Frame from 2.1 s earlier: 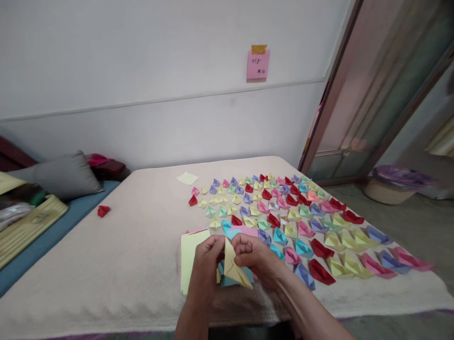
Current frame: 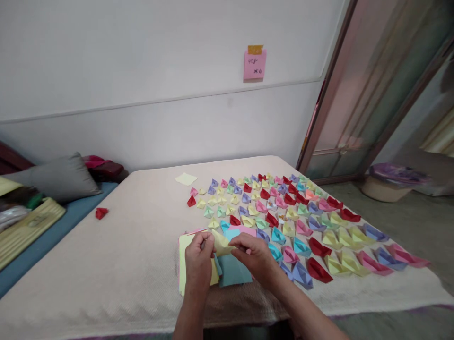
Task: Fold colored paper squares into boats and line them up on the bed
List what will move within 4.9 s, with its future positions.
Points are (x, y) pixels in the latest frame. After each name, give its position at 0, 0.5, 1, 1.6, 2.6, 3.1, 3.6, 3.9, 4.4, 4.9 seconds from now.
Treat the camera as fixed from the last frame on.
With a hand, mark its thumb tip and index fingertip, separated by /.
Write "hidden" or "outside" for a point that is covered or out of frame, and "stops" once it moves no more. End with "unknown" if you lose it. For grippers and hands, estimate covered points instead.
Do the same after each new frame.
pale yellow origami paper: (221, 244) (231, 244) (228, 245) (231, 247) (231, 240) (232, 238) (230, 241) (230, 237) (232, 238) (235, 239)
left hand: (212, 235)/(215, 241) (230, 242)/(234, 249) (226, 239)/(232, 245) (229, 244)/(227, 237) (225, 246)/(227, 243) (231, 244)/(221, 233) (224, 240)/(226, 248) (229, 241)/(224, 240) (228, 242)/(222, 231) (217, 233)/(222, 232)
right hand: (234, 248)/(229, 248) (234, 243)/(237, 250) (234, 245)/(239, 247) (235, 239)/(239, 242) (242, 247)/(238, 245) (235, 242)/(240, 246) (235, 241)/(240, 247) (236, 237)/(241, 246) (241, 234)/(235, 226) (239, 242)/(237, 243)

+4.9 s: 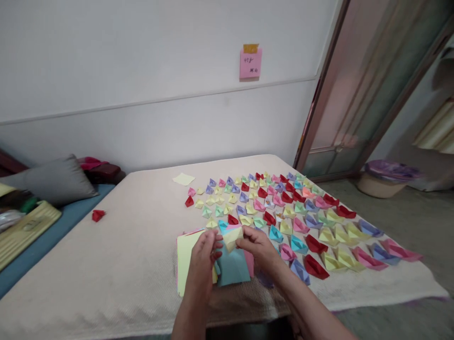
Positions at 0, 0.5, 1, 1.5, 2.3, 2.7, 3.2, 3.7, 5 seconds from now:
pale yellow origami paper: (232, 239) (230, 249) (227, 245) (225, 244) (226, 242) (226, 242) (229, 242) (232, 243) (234, 241)
left hand: (214, 233)/(220, 232) (225, 244)/(226, 241) (226, 244)/(218, 240) (232, 244)/(225, 237) (230, 244)/(230, 241) (231, 245)/(227, 256) (230, 245)/(230, 255) (227, 239)/(232, 237) (228, 245)/(234, 241)

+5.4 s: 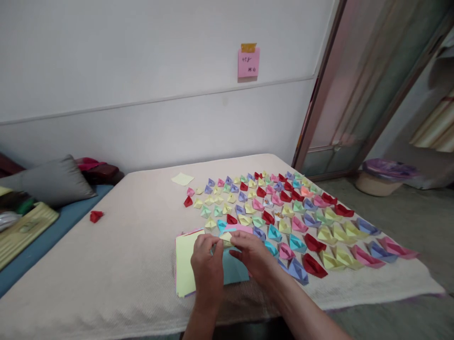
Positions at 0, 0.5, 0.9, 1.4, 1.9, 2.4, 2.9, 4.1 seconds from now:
pale yellow origami paper: (226, 238) (231, 236) (230, 236) (227, 245) (229, 251) stops
left hand: (220, 240)/(224, 245) (222, 242)/(227, 245) (226, 241)/(231, 244) (221, 243)/(215, 234) (225, 244)/(221, 237) (226, 251)/(224, 236) (221, 244)/(222, 236) (223, 242)/(220, 229)
right hand: (231, 239)/(231, 238) (234, 238)/(233, 243) (233, 241)/(238, 249) (232, 245)/(234, 251) (234, 247)/(234, 252) (235, 247)/(239, 252) stops

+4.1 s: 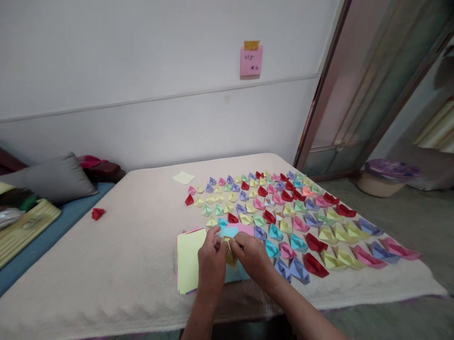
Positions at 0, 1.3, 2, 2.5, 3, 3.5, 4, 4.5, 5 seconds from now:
pale yellow origami paper: (231, 252) (232, 248) (230, 247) (230, 247) (228, 247) (230, 246) (225, 238) (231, 238) (233, 236)
left hand: (224, 240)/(222, 227) (227, 245)/(227, 233) (228, 247)/(223, 230) (228, 252)/(224, 231) (228, 252)/(224, 233) (228, 246)/(230, 237) (223, 241)/(227, 236) (231, 248)/(227, 231) (223, 238)/(220, 231)
right hand: (233, 239)/(239, 254) (237, 248)/(243, 253) (239, 246)/(244, 250) (239, 245)/(243, 251) (237, 246)/(240, 253) (239, 243)/(241, 250) (231, 243)/(230, 243) (240, 235)/(237, 243) (242, 234)/(239, 241)

